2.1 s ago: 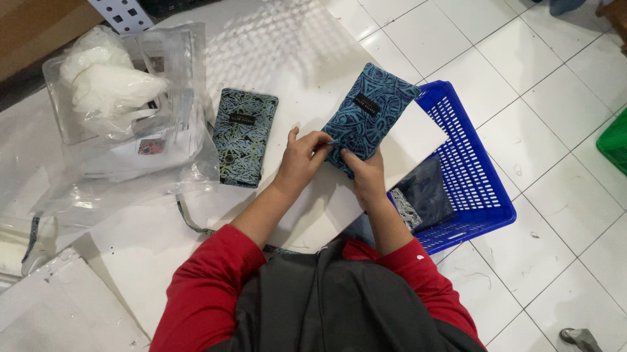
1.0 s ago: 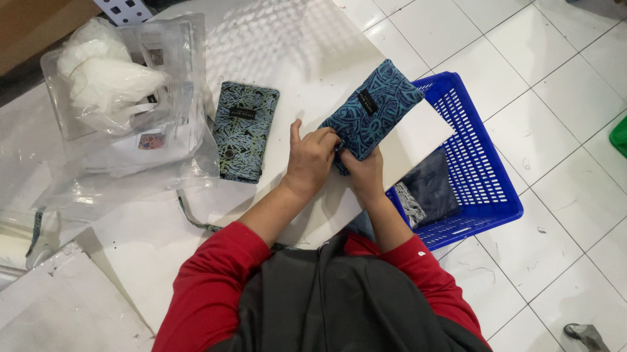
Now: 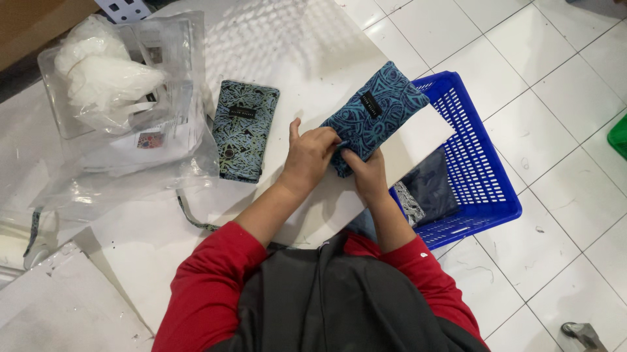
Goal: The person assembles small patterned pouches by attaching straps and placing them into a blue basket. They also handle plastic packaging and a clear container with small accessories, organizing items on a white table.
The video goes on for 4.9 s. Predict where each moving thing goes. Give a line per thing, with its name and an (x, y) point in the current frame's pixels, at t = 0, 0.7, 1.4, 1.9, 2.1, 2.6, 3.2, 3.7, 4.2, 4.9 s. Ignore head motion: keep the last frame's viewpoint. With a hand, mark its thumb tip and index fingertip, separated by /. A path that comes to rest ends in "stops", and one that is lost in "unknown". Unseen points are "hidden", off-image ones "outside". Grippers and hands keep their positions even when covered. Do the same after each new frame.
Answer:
blue patterned pouch: (373, 116) (373, 112) (371, 113) (367, 111) (366, 113) (366, 113) (366, 110) (364, 111) (366, 110) (353, 112)
right hand: (345, 152)/(348, 138) (345, 142)/(351, 128) (344, 143)/(352, 129) (345, 142)/(352, 127) (346, 144)/(350, 129) (342, 145)/(350, 129) (342, 143)/(352, 126) (341, 147)/(347, 130) (342, 147)/(345, 131) (339, 150)/(343, 133)

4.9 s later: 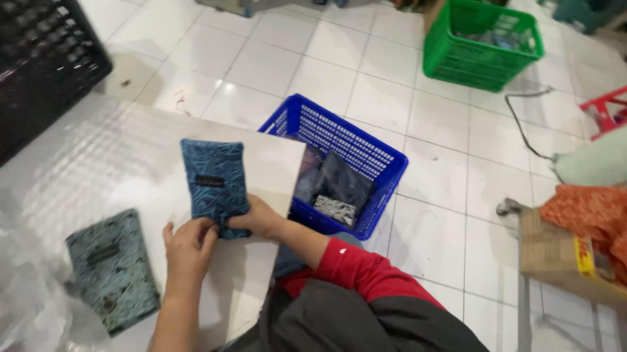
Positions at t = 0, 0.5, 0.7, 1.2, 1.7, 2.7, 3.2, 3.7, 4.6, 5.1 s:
blue patterned pouch: (217, 188) (215, 183) (219, 183) (217, 183) (209, 186) (198, 192) (194, 177) (193, 167) (231, 160) (251, 151)
left hand: (214, 228)/(212, 227) (218, 223)/(208, 220) (218, 223)/(210, 219) (217, 221)/(211, 221) (207, 225)/(202, 228) (205, 236)/(198, 234) unknown
right hand: (230, 223)/(224, 207) (220, 223)/(223, 197) (219, 222)/(224, 197) (223, 221)/(226, 198) (215, 228)/(217, 200) (216, 237)/(218, 207) (213, 218)/(212, 191) (206, 216)/(216, 188) (238, 202)/(248, 171) (247, 189)/(264, 158)

